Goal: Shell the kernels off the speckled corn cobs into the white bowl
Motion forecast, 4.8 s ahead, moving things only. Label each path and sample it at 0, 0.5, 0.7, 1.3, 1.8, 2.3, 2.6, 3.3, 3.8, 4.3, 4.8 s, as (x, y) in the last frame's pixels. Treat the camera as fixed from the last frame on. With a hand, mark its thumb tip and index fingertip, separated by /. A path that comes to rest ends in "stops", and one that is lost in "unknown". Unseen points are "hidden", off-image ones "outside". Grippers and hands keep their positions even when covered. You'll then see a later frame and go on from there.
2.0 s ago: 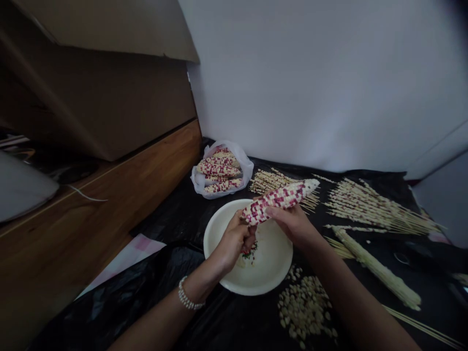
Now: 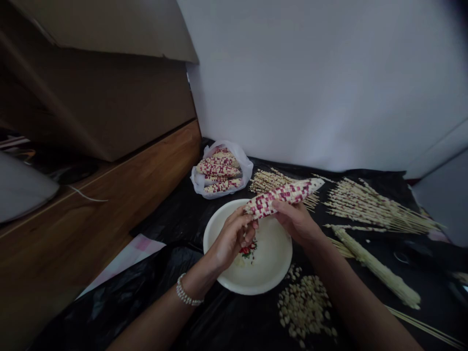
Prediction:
left hand: (253, 215)/(255, 218) (254, 212)/(254, 226) (256, 219)/(252, 226) (257, 211)/(257, 227) (256, 222)/(256, 226) (262, 217)/(258, 225) (262, 218)/(260, 229) (257, 233)/(257, 224) (257, 219)/(256, 225) (261, 218)/(258, 224) (257, 223)/(258, 224)
right hand: (270, 201)/(270, 198) (267, 201)/(269, 203) (257, 211)/(264, 207) (267, 198)/(269, 200) (258, 206)/(268, 198) (263, 201)/(269, 197) (264, 200)/(270, 198) (262, 201)/(268, 198) (258, 206)/(267, 199) (263, 202)/(271, 196) (255, 212)/(266, 200)

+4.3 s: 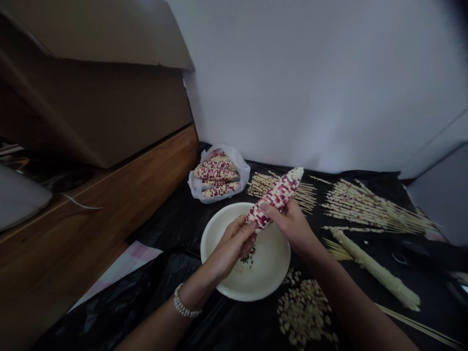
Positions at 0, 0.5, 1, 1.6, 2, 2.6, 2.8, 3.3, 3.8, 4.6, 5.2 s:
left hand: (258, 222)/(255, 228) (254, 228)/(256, 229) (253, 230)/(253, 226) (249, 213)/(253, 226) (247, 219)/(249, 227) (249, 213)/(253, 228) (249, 216)/(253, 231) (252, 232)/(253, 225) (251, 223)/(252, 226) (250, 233)/(252, 233) (250, 228)/(253, 236)
right hand: (259, 206)/(268, 199) (252, 216)/(264, 204) (257, 208)/(264, 202) (258, 211)/(265, 202) (258, 211)/(263, 203) (263, 210)/(260, 200) (260, 210)/(258, 203) (260, 212)/(259, 204) (264, 209)/(260, 203) (262, 217)/(262, 201) (258, 228)/(257, 208)

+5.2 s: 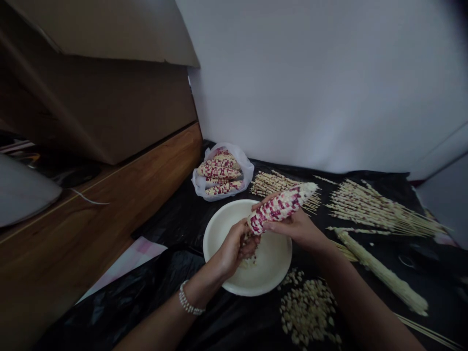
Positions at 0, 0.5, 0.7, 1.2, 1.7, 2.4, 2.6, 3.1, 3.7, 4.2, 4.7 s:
purple and white speckled corn cob: (281, 207) (283, 202) (283, 202) (279, 204) (283, 202) (281, 204) (281, 202) (277, 199) (270, 203) (275, 201) (268, 204)
left hand: (254, 226)/(257, 235) (254, 224)/(258, 231) (252, 219)/(257, 229) (253, 242)/(255, 228) (253, 216)/(258, 231) (255, 240)/(256, 229) (257, 216)/(259, 232) (254, 215)/(260, 234) (261, 234)/(259, 237) (256, 216)/(260, 230) (255, 225)/(259, 236)
right hand: (263, 227)/(262, 206) (269, 213)/(265, 201) (270, 215)/(266, 201) (266, 217)/(263, 203) (269, 215)/(266, 201) (268, 217)/(266, 202) (268, 211)/(265, 204) (267, 211)/(267, 200) (259, 219)/(263, 200) (264, 214)/(267, 198) (258, 223)/(262, 200)

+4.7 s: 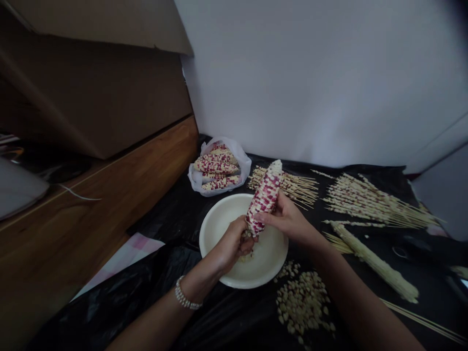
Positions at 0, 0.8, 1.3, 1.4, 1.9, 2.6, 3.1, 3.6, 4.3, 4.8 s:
purple and white speckled corn cob: (265, 198) (265, 196) (271, 194) (270, 194) (263, 201) (268, 196) (273, 193) (276, 192) (271, 196) (265, 199)
left hand: (251, 220)/(256, 231) (253, 225)/(252, 228) (256, 222)/(254, 226) (256, 220)/(255, 225) (252, 226)/(252, 227) (252, 217)/(248, 229) (257, 224)/(255, 232) (261, 218)/(261, 215) (257, 223)/(261, 226) (257, 233)/(260, 226)
right hand: (254, 217)/(259, 194) (255, 213)/(260, 193) (261, 206)/(264, 190) (261, 206)/(264, 190) (256, 206)/(258, 195) (260, 203)/(264, 194) (269, 193)/(270, 194) (267, 195)/(273, 189) (256, 207)/(265, 194) (251, 213)/(260, 196)

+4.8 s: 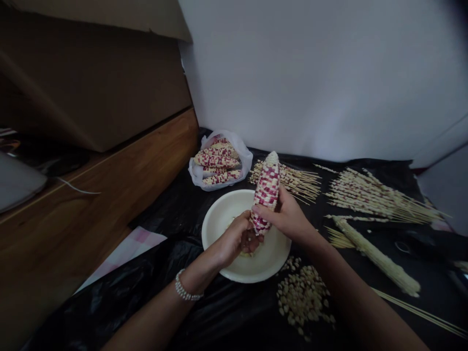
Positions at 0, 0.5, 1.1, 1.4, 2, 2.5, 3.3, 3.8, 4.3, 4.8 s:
purple and white speckled corn cob: (266, 193) (273, 190) (269, 192) (273, 190) (268, 192) (272, 190) (273, 190) (273, 190) (269, 192) (278, 189)
left hand: (258, 228)/(261, 221) (261, 213)/(261, 219) (261, 224)/(261, 220) (259, 213)/(260, 220) (259, 216)/(260, 220) (256, 225)/(258, 219) (253, 214)/(258, 224) (256, 219)/(258, 220) (256, 228)/(256, 222) (259, 208)/(258, 220)
right hand: (252, 207)/(261, 190) (257, 201)/(267, 190) (255, 202)/(264, 189) (258, 200)/(268, 187) (252, 205)/(262, 189) (257, 200)/(267, 189) (256, 206)/(266, 191) (257, 205)/(266, 191) (254, 210)/(261, 192) (264, 200)/(264, 187)

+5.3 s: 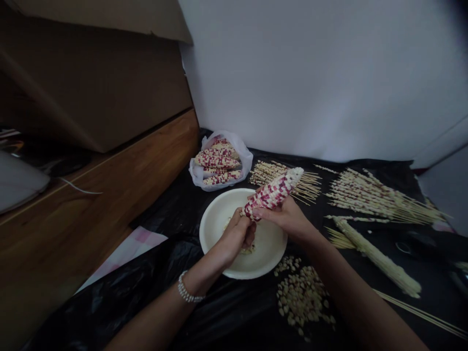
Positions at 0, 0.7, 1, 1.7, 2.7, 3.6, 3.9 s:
purple and white speckled corn cob: (273, 193) (281, 190) (277, 191) (281, 191) (271, 211) (270, 215) (268, 217)
right hand: (251, 212)/(256, 202) (260, 207)/(261, 192) (257, 209)/(258, 195) (259, 208)/(260, 189) (280, 230)/(264, 200) (266, 229)/(257, 208) (264, 231)/(255, 214)

